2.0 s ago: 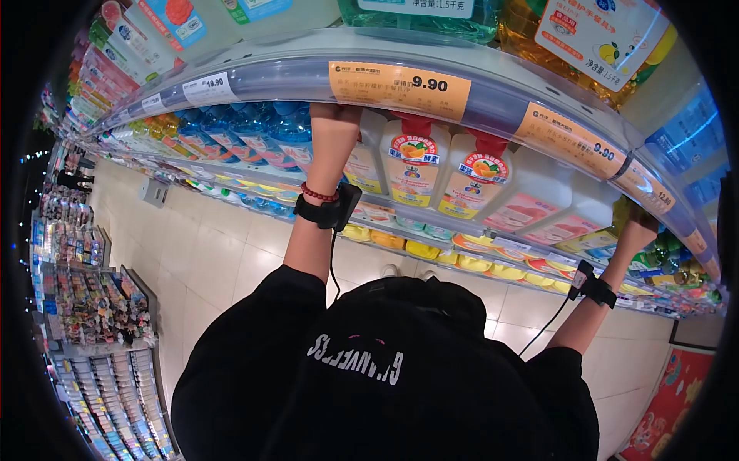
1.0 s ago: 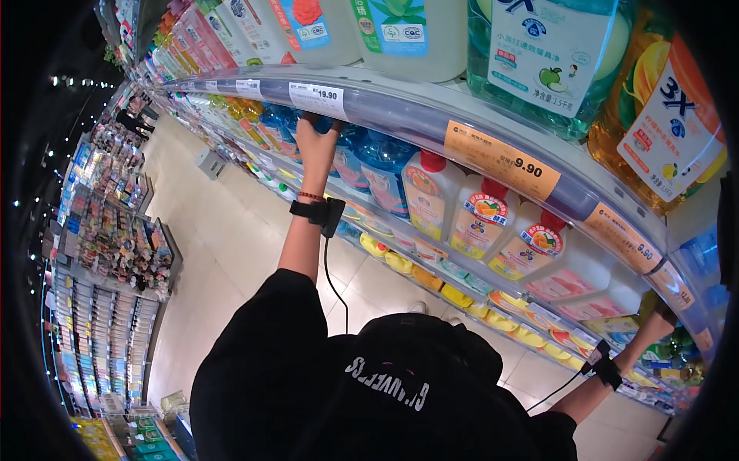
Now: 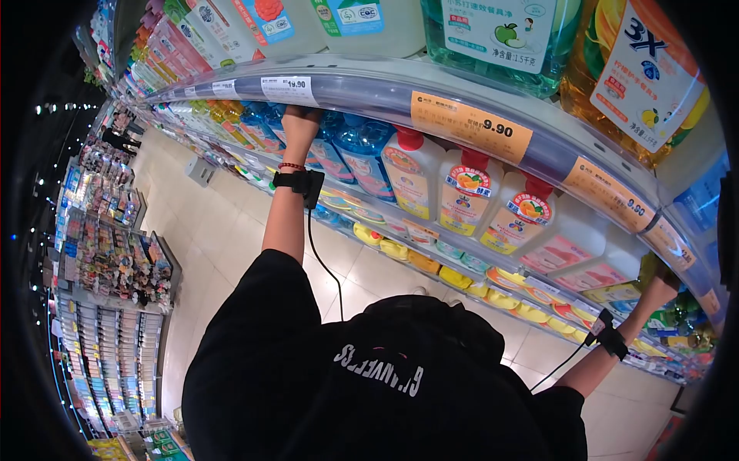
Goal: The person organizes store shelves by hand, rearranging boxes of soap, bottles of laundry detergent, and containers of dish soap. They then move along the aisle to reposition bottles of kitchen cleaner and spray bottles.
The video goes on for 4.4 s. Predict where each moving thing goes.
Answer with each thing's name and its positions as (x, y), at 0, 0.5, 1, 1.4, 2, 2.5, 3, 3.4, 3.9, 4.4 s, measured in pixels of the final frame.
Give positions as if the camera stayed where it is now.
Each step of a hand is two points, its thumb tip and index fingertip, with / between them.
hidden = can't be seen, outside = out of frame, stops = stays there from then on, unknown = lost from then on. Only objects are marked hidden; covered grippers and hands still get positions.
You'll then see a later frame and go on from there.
left hand: (319, 104)/(309, 96) (310, 112)/(287, 108) (373, 120)/(358, 104) (373, 119)/(361, 104) (369, 128)/(352, 115) (280, 117)/(268, 112) (289, 99)/(286, 93) (288, 98)/(281, 90) (282, 106)/(276, 98) (259, 99)/(250, 97)
right hand: (666, 256)/(675, 254) (665, 259)/(676, 257) (667, 258)/(674, 256) (666, 255)/(675, 255) (669, 252)/(679, 251) (662, 272)/(678, 278) (661, 279)/(673, 281) stops

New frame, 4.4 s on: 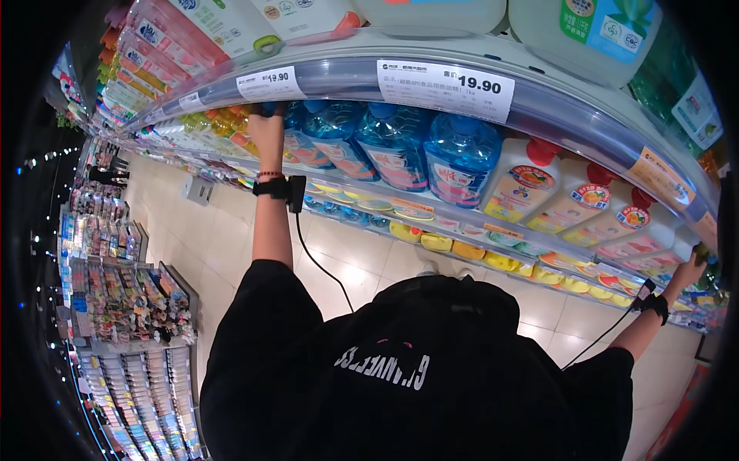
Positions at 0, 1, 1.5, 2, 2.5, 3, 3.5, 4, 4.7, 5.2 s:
left hand: (282, 100)/(268, 98) (278, 102)/(269, 101) (263, 144)/(260, 137) (379, 324)/(379, 312) (429, 415)/(429, 412) (458, 448)/(456, 446) (701, 297)/(702, 287) (715, 257)/(712, 242) (710, 254)/(706, 238) (707, 255)/(706, 240)
right hand: (695, 248)/(701, 253) (687, 244)/(697, 246) (694, 241)/(699, 241) (691, 239)/(691, 247) (691, 245)/(688, 251) (690, 285)/(698, 272) unknown

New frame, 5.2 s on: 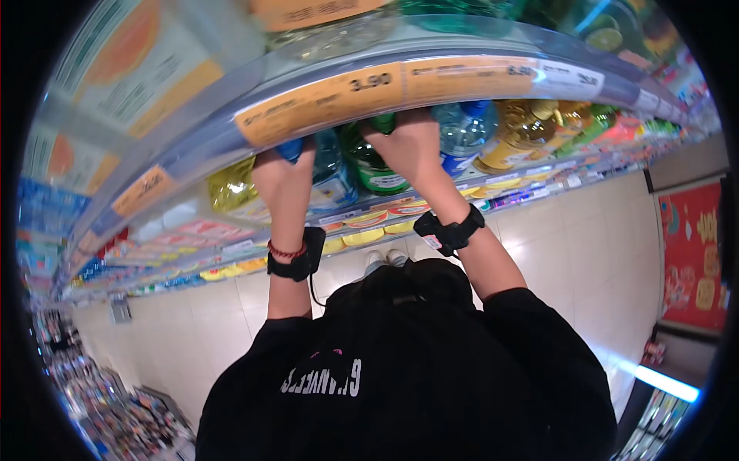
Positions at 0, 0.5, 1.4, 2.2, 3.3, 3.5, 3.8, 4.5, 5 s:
clear pump bottle with blue label: (464, 136) (464, 136) (471, 137) (467, 141) (471, 143) (473, 145) (486, 144) stops
left hand: (308, 134)/(279, 126) (305, 139)/(280, 133) (485, 97)/(449, 75) (477, 100)/(457, 81) (475, 101)/(450, 82) (481, 105)/(453, 81) (488, 163)/(477, 135) (525, 399)/(527, 399) (598, 226)/(592, 219)
right hand: (362, 125)/(380, 102) (412, 161)/(420, 132) (528, 106)/(538, 86) (528, 103)/(537, 83) (527, 103)/(535, 95) (532, 103)/(543, 93) (548, 125)/(549, 116) (602, 306)/(603, 307) (642, 214)/(640, 214)

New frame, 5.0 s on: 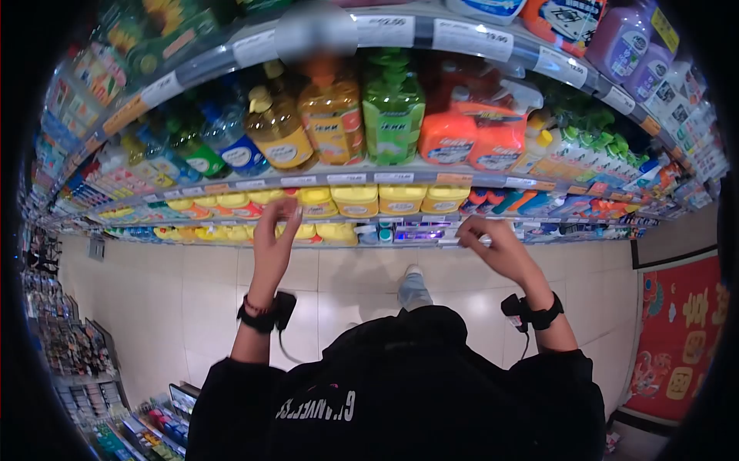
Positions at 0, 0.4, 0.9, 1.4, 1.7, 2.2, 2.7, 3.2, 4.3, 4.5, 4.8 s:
orange pump bottle of dish soap: (331, 118) (341, 121) (336, 125) (338, 125) (340, 122) (342, 121) (341, 127) (357, 120) (357, 120) (357, 120) hidden
left hand: (299, 216)/(294, 206) (344, 72)/(304, 62) (337, 76)/(322, 68) (337, 75)/(321, 74) (338, 75)/(321, 75) (338, 78)/(322, 79) (333, 82)/(314, 81) (389, 120)/(372, 109) (597, 143)/(581, 127) (594, 143)/(579, 129) (603, 134)/(591, 126)
right hand: (466, 236)/(464, 236) (490, 129)/(487, 126) (380, 86)/(388, 66) (373, 81)/(387, 63) (375, 82)/(385, 61) (377, 95)/(394, 63) (429, 140)/(426, 123) (559, 221)/(550, 218) (636, 261)/(631, 259) (638, 238)/(634, 236) (644, 206)/(640, 207)

